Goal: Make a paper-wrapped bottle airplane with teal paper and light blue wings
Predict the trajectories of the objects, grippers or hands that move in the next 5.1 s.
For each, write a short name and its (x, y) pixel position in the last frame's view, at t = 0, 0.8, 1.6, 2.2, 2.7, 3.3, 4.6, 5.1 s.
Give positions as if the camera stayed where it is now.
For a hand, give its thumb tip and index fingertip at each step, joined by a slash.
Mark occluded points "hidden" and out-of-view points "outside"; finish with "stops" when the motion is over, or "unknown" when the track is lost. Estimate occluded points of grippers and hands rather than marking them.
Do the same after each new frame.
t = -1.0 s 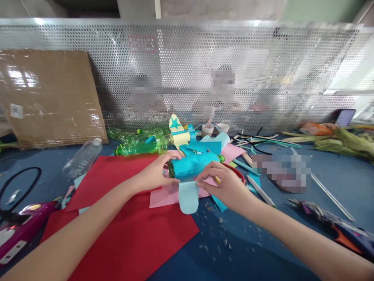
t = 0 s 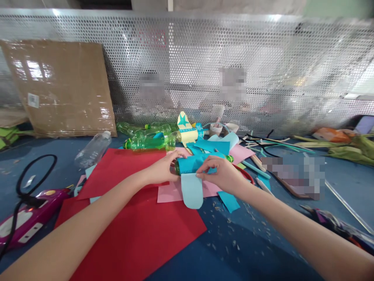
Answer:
light blue paper wing: (192, 190) (191, 188) (191, 187) (191, 188) (192, 188) (191, 189) (190, 184) (189, 182)
dark blue hot glue gun: (339, 226) (339, 226) (339, 226) (339, 226) hidden hidden hidden (359, 236)
left hand: (179, 179)/(187, 161) (181, 180)/(187, 160) (189, 172)/(187, 161) (189, 172)/(189, 160) (189, 171)/(189, 159) (189, 172)/(189, 159) (189, 168)/(187, 156) (187, 166)/(184, 152)
right hand: (198, 175)/(197, 176) (197, 172)/(196, 174) (198, 170)/(196, 172) (197, 170)/(197, 165) (195, 171)/(189, 157) (195, 171)/(189, 158) (267, 176)/(266, 177) (357, 248)/outside

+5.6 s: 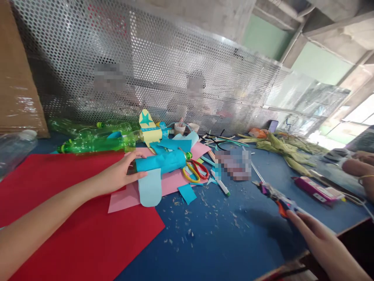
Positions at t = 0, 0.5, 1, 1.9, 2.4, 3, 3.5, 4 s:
teal paper-wrapped bottle: (162, 162) (161, 165) (148, 165) (150, 162) (151, 163) (151, 164) (152, 164) (149, 164)
dark blue hot glue gun: (280, 201) (219, 171) (166, 163) (160, 169) (170, 167) (174, 165) (176, 164) (167, 165)
right hand: (285, 208)/(282, 214) (216, 187)/(219, 187) (171, 174)/(170, 165) (171, 177)/(166, 175) (180, 176)/(176, 173) (183, 173)/(181, 173) (187, 173)/(183, 174) (179, 175)/(175, 174)

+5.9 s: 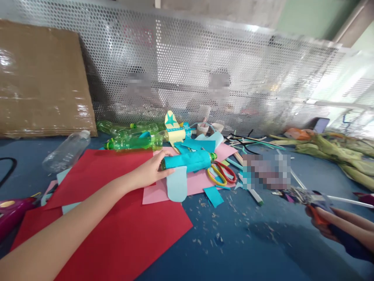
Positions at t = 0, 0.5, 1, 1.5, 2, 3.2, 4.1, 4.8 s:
teal paper-wrapped bottle: (187, 162) (188, 161) (188, 161) (182, 161) (178, 161) (184, 160) stops
dark blue hot glue gun: hidden (327, 219) (312, 213) (292, 205) (292, 205) hidden hidden hidden

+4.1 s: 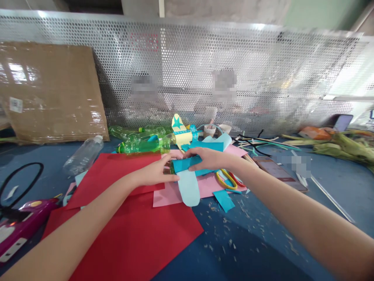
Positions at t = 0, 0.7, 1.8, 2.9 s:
left hand: (181, 176)/(183, 160) (180, 171)/(181, 160) (176, 168)/(182, 160) (185, 179)/(185, 155)
right hand: (189, 170)/(182, 160) (190, 169)/(182, 160) (192, 170)/(183, 158) (207, 164)/(217, 181)

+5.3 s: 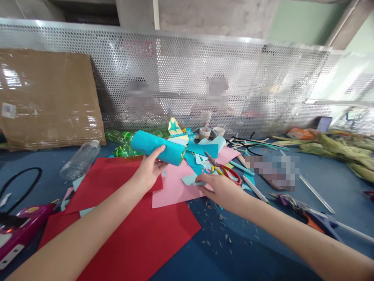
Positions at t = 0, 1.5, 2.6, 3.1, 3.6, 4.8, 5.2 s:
teal paper-wrapped bottle: (157, 148) (195, 161) (192, 169) (186, 163) stops
light blue paper wing: (192, 180) (202, 195) (202, 195) (205, 195) (201, 197) (201, 195) (213, 205)
left hand: (166, 147)/(159, 143) (173, 153)/(168, 146) (182, 179)/(182, 159) (204, 199)/(206, 194) (204, 210)/(205, 193) (201, 186)/(200, 181) (206, 188)/(200, 177)
right hand: (199, 186)/(199, 183) (224, 159)/(220, 160) (235, 169)/(236, 167) (234, 189)/(230, 187) (234, 187)/(232, 187) (230, 182)/(223, 179) (217, 182)/(213, 181)

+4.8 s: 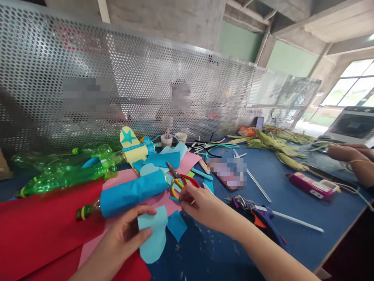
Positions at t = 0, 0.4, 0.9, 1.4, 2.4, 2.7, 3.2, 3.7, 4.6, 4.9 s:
light blue paper wing: (153, 234) (161, 254) (153, 260) (148, 267) (147, 257) (151, 244) (148, 263) (157, 264) (155, 256) (155, 262)
small teal paper strip: hidden (153, 217) (155, 220) (151, 233) (149, 229) hidden hidden hidden hidden hidden
left hand: (151, 225)/(153, 214) (150, 232)/(147, 214) (151, 236)/(150, 216) (153, 239)/(152, 215) (153, 232)/(154, 230) (151, 228)/(149, 229) (148, 231)/(146, 234) (148, 231)/(151, 220) (152, 235)/(149, 234) (155, 233)/(149, 235)
right hand: (186, 205)/(179, 203) (162, 222)/(161, 218) (162, 221)/(163, 217) (159, 229)/(160, 231) (161, 232)/(158, 238) (163, 226)/(163, 226) (161, 226)/(170, 225) (162, 226)/(169, 225) (164, 226)/(168, 234) (167, 227)/(170, 234)

